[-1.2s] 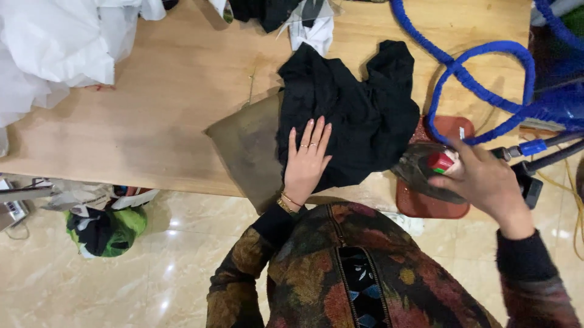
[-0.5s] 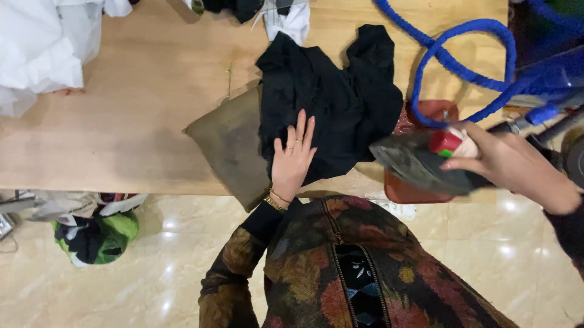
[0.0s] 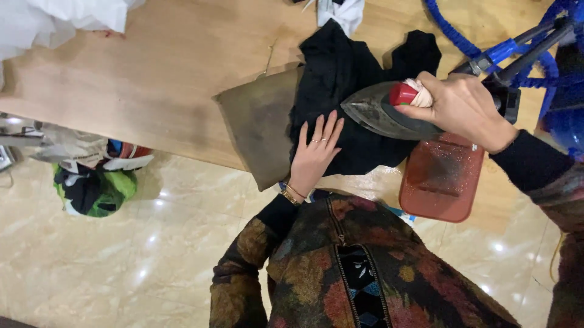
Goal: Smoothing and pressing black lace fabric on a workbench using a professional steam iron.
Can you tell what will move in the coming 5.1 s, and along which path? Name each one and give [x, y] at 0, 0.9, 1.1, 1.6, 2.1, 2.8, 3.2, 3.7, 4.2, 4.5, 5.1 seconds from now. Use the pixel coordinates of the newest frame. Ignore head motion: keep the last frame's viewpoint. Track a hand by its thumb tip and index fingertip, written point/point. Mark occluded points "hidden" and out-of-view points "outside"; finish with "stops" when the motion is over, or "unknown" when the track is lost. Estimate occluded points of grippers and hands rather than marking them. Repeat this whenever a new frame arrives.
steam iron with red-tipped handle: [412, 109] [379, 127] [377, 128] [340, 144] [349, 147] [458, 180] [454, 179] [442, 149] [413, 107] [411, 108] [384, 121]
left hand: [339, 147]/[343, 119] [300, 164]/[295, 139] [296, 166]/[295, 141] [276, 161]/[278, 154] [277, 154]/[282, 153] [317, 159]/[312, 132] [340, 139]/[337, 107] [339, 137]/[335, 106] [339, 136]/[337, 106] [336, 137]/[331, 110] [317, 145]/[308, 125]
right hand: [400, 108]/[427, 91] [364, 131]/[385, 107] [363, 134]/[384, 110] [320, 153]/[340, 129] [333, 157]/[349, 128] [457, 192]/[472, 177] [453, 194]/[471, 179] [442, 153]/[459, 118] [398, 105]/[429, 84] [396, 107]/[425, 83] [370, 119]/[393, 99]

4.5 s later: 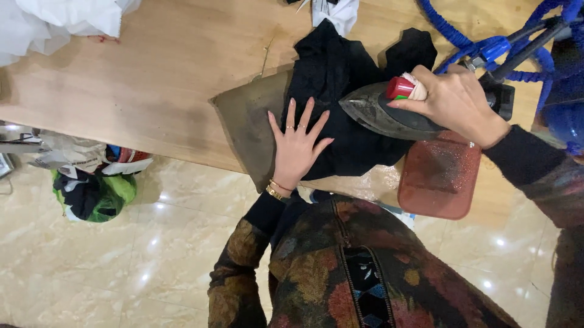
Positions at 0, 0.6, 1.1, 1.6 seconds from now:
steam iron with red-tipped handle: [408, 108] [382, 121] [433, 140] [455, 168]
left hand: [334, 138]/[329, 111] [315, 146]/[305, 127] stops
right hand: [393, 107]/[422, 82] [367, 119]/[390, 98] [435, 137]/[448, 120] [460, 167]/[467, 164]

